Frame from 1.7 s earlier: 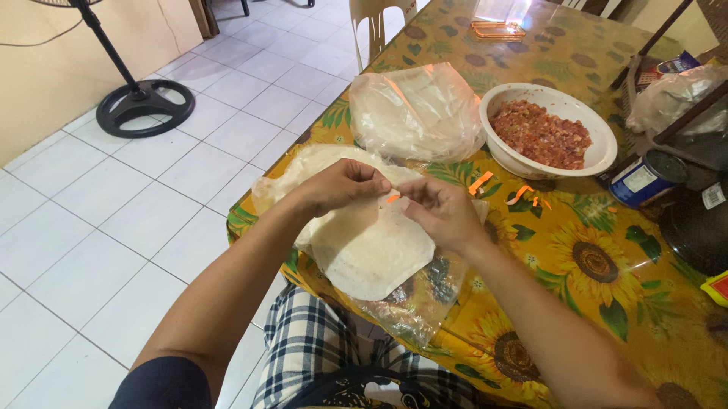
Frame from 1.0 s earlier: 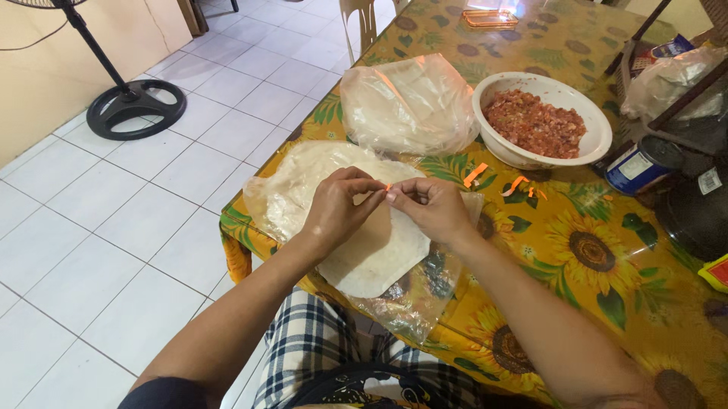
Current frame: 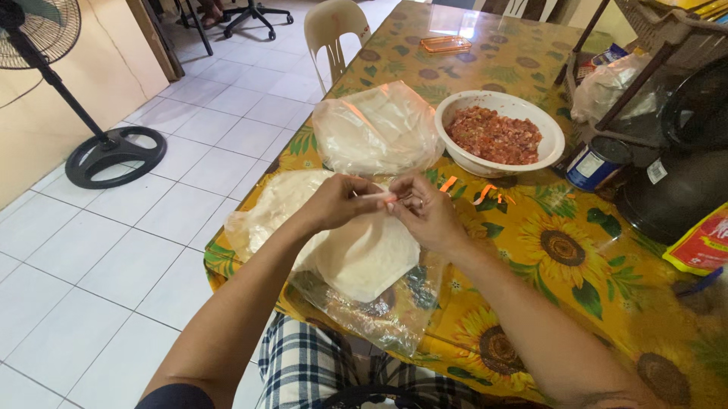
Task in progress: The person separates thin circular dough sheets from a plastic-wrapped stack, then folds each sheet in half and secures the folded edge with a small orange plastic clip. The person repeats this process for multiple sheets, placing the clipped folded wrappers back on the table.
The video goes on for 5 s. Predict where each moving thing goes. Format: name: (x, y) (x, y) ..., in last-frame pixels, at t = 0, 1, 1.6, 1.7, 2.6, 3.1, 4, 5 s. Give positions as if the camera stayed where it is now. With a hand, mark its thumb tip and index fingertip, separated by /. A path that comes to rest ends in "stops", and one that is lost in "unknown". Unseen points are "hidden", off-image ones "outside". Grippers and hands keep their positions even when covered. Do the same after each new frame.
thin round white dough sheet: (367, 250) (363, 251) (364, 243) (365, 243) (381, 231) (359, 222) (357, 243) (327, 227)
translucent pinkish plastic bag of wrappers: (377, 131) (377, 131) (377, 131) (377, 131) (382, 119) (371, 114) (373, 134) (373, 134)
small orange tag: (389, 199) (391, 202) (384, 195) (421, 240) (421, 240) (421, 240) hidden hidden
left hand: (383, 206)/(384, 203) (380, 205)/(375, 208) (378, 198)/(382, 201) (379, 194)/(384, 192) (362, 133)/(355, 128) (329, 126)/(342, 70) (333, 208)/(331, 200) (305, 177)/(312, 177)
right hand: (389, 205)/(392, 191) (389, 207)/(394, 200) (415, 190)/(415, 167) (391, 214)/(404, 160) (420, 176)/(380, 175) (382, 109)/(366, 100) (407, 197)/(411, 188) (385, 238)/(367, 217)

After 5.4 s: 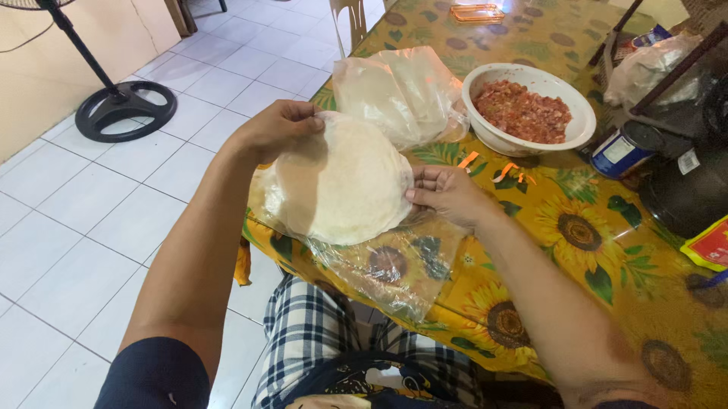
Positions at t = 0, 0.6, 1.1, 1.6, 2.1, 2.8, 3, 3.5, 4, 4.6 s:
thin round white dough sheet: (345, 180) (384, 177) (371, 190) (368, 192) (340, 194) (340, 187) (339, 185) (339, 185) (345, 186) (346, 185)
left hand: (323, 120)/(329, 128) (326, 146)/(349, 121) (355, 157)/(370, 131) (339, 156)/(356, 132) (366, 146)/(367, 124) (376, 200)/(373, 198) (370, 196)/(376, 193) (369, 193)/(370, 199) (369, 192)/(373, 199) (381, 193)/(371, 212)
right hand: (409, 194)/(398, 180) (445, 164)/(436, 150) (456, 145)/(420, 139) (400, 157)/(386, 150) (392, 178)/(386, 179) (386, 191)/(381, 188) (386, 189)/(381, 186) (382, 197)/(383, 185) (387, 193)/(396, 177) (385, 189)/(395, 171)

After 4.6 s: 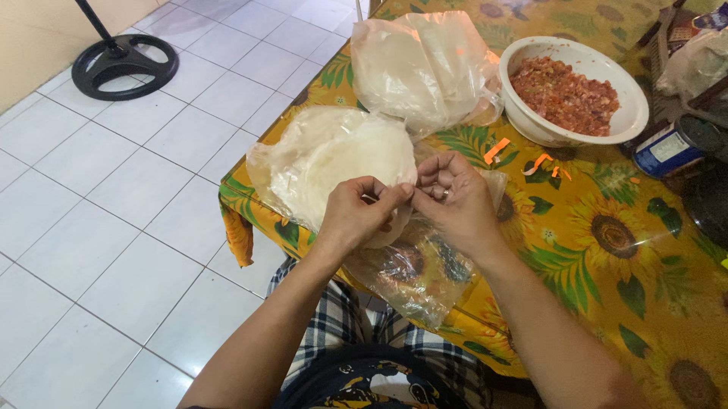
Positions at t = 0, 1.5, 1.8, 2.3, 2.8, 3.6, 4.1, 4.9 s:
thin round white dough sheet: (362, 180) (359, 174) (369, 179) (370, 179) (373, 192) (403, 238) (365, 203) (365, 222)
left hand: (402, 192)/(389, 212) (397, 195)/(391, 184) (394, 202)/(385, 179) (396, 205)/(388, 180) (380, 210)/(388, 190) (396, 148)/(416, 109) (361, 146)/(366, 124) (409, 189)/(391, 180)
right hand: (408, 189)/(422, 168) (406, 202)/(403, 180) (413, 206)/(407, 177) (406, 209)/(405, 183) (415, 210)/(402, 191) (425, 166)/(411, 166) (424, 192)/(411, 186) (412, 206)/(412, 182)

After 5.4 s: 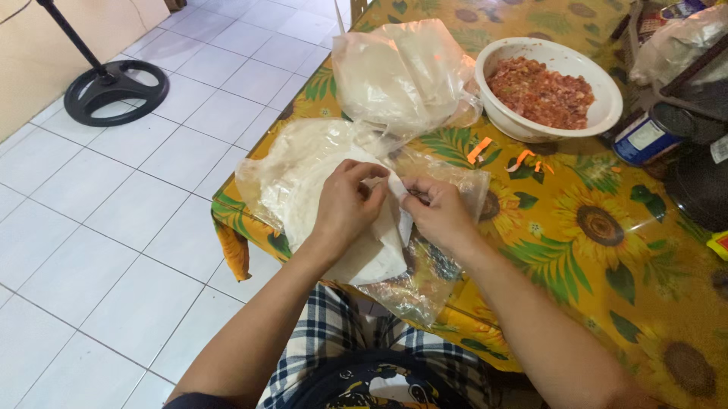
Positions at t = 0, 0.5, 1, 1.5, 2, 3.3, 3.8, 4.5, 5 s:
left hand: (383, 185)/(383, 175) (388, 187)/(392, 178) (389, 196)/(387, 187) (382, 168)/(382, 173) (385, 173)/(389, 179) (386, 189)/(381, 184) (386, 195)/(382, 190) (384, 200)/(387, 192) (382, 186)/(378, 183)

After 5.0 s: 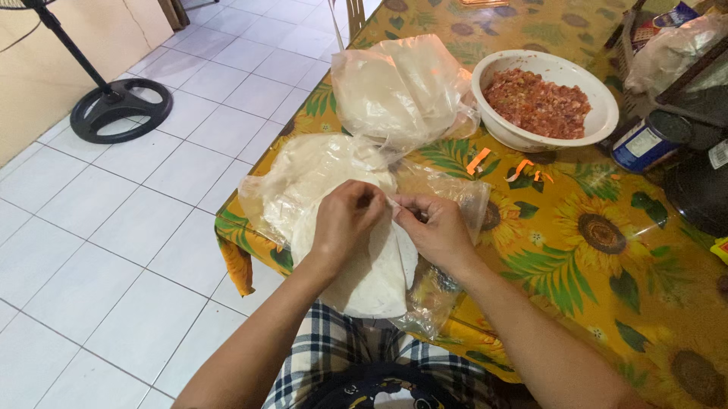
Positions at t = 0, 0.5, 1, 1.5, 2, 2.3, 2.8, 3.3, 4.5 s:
left hand: (380, 198)/(376, 195) (386, 202)/(382, 194) (380, 202)/(374, 194) (387, 203)/(379, 196) (380, 201)/(372, 196) (386, 208)/(377, 201) (391, 207)/(386, 204) (391, 208)/(387, 207) (396, 226)/(390, 218)
right hand: (397, 210)/(390, 200) (396, 208)/(389, 200) (399, 206)/(394, 198) (397, 206)/(393, 205) (401, 207)/(400, 205) (401, 208)/(398, 204) (406, 209)/(409, 209) (409, 212)/(413, 213) (407, 217)/(401, 213)

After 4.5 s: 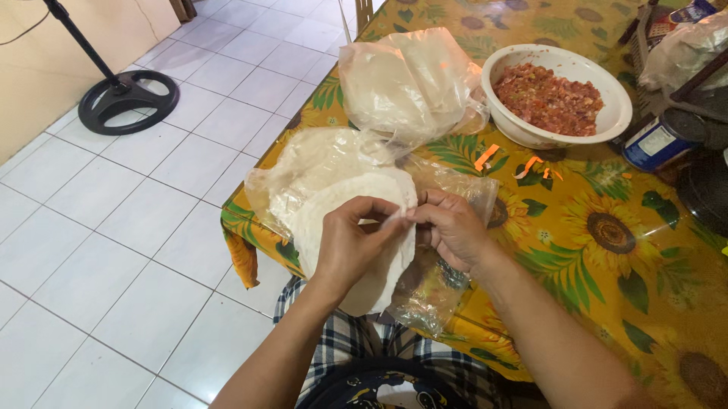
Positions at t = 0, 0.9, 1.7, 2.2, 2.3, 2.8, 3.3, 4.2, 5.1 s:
thin round white dough sheet: (355, 239) (359, 236) (363, 237) (364, 243) (365, 246) (360, 246) (372, 240) (373, 229) (378, 215)
left hand: (403, 222)/(396, 214) (384, 215)/(383, 204) (399, 234)/(383, 201) (384, 235)/(388, 209) (381, 235)/(386, 208) (396, 221)/(384, 206) (379, 207)/(374, 194) (392, 222)/(389, 204) (388, 210)/(381, 189)
right hand: (413, 213)/(407, 209) (408, 207)/(414, 202) (400, 227)/(393, 200) (404, 233)/(400, 210) (407, 234)/(402, 216) (399, 221)/(392, 207) (409, 218)/(404, 203) (399, 219)/(395, 201) (418, 204)/(405, 188)

